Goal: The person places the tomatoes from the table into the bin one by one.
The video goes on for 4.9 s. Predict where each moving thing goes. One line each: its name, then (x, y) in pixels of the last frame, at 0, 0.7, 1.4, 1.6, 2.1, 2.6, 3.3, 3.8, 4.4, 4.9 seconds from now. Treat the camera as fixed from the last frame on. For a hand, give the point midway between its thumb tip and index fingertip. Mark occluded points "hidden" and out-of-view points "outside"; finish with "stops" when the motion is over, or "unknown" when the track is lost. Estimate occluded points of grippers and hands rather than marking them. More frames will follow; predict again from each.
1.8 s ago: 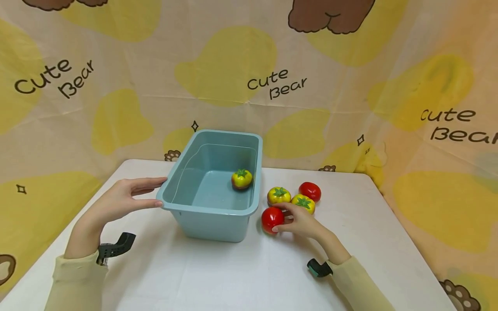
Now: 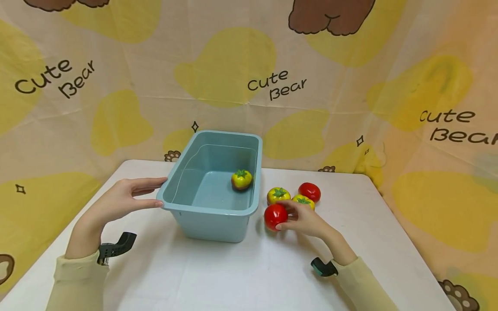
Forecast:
red and yellow tomato: (275, 218) (279, 214) (282, 207) (282, 205) (280, 200) (280, 195) (280, 185) (281, 178) (279, 170) (277, 162)
right hand: (274, 215) (277, 212) (280, 206) (280, 204) (279, 199) (278, 193) (279, 184) (280, 177) (277, 169) (275, 161)

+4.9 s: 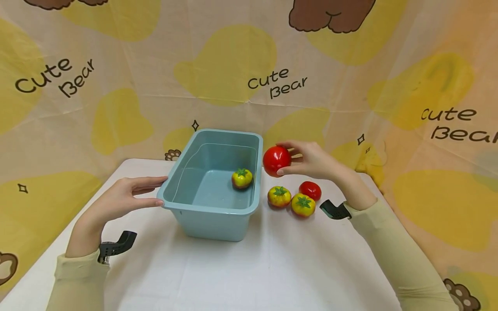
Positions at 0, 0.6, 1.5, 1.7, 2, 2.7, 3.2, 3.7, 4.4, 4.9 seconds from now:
red and yellow tomato: (277, 161) (268, 153) (245, 146) (241, 145) (232, 144) (220, 148) (213, 157) hidden hidden hidden
right hand: (275, 160) (264, 152) (242, 143) (238, 142) (229, 141) (216, 144) (212, 147) (220, 149) (250, 157) (267, 163)

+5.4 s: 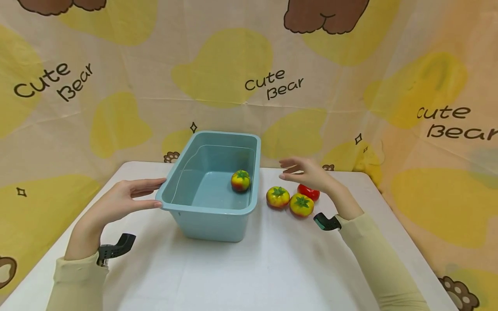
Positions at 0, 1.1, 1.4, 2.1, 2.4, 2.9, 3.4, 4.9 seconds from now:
yellow-topped tomato with green stem: (301, 206) (301, 206) (301, 206) (301, 206) (300, 208) (300, 208) (304, 208) (303, 188)
right hand: (277, 171) (301, 191) (305, 196) (304, 206) (300, 208) (300, 209) (304, 208) (304, 189)

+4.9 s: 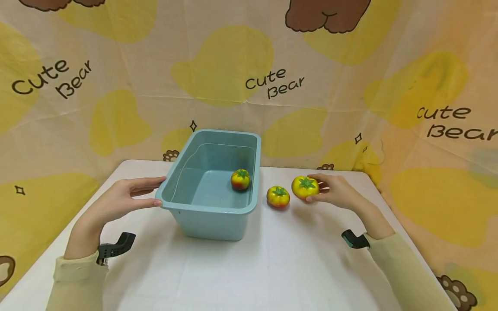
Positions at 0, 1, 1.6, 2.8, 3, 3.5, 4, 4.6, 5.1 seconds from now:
yellow-topped tomato with green stem: (305, 187) (289, 175) (274, 166) (249, 154) (245, 153) (230, 153) (209, 169) stops
right hand: (305, 188) (289, 176) (274, 167) (248, 155) (244, 154) (230, 153) (233, 153) (259, 158) (273, 164)

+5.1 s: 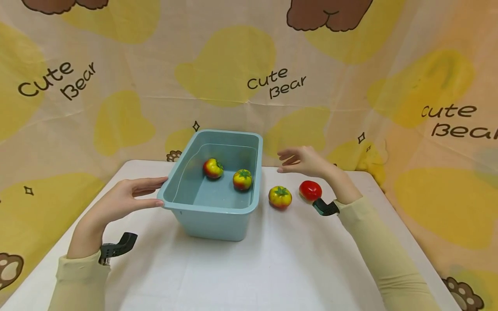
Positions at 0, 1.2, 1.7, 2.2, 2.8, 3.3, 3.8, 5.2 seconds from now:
right hand: (275, 164) (304, 174) (312, 180) (317, 183) (310, 187) (308, 189) (309, 189) (308, 183)

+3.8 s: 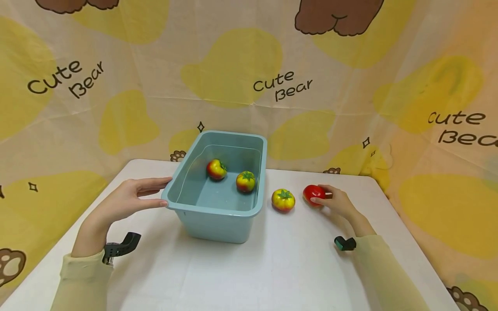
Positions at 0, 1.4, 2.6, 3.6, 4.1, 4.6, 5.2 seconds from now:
red tomato: (314, 196) (314, 189) (304, 179) (288, 162) (276, 159) (264, 156) (240, 174)
right hand: (313, 193) (312, 186) (302, 177) (286, 160) (274, 157) (261, 154) (248, 151)

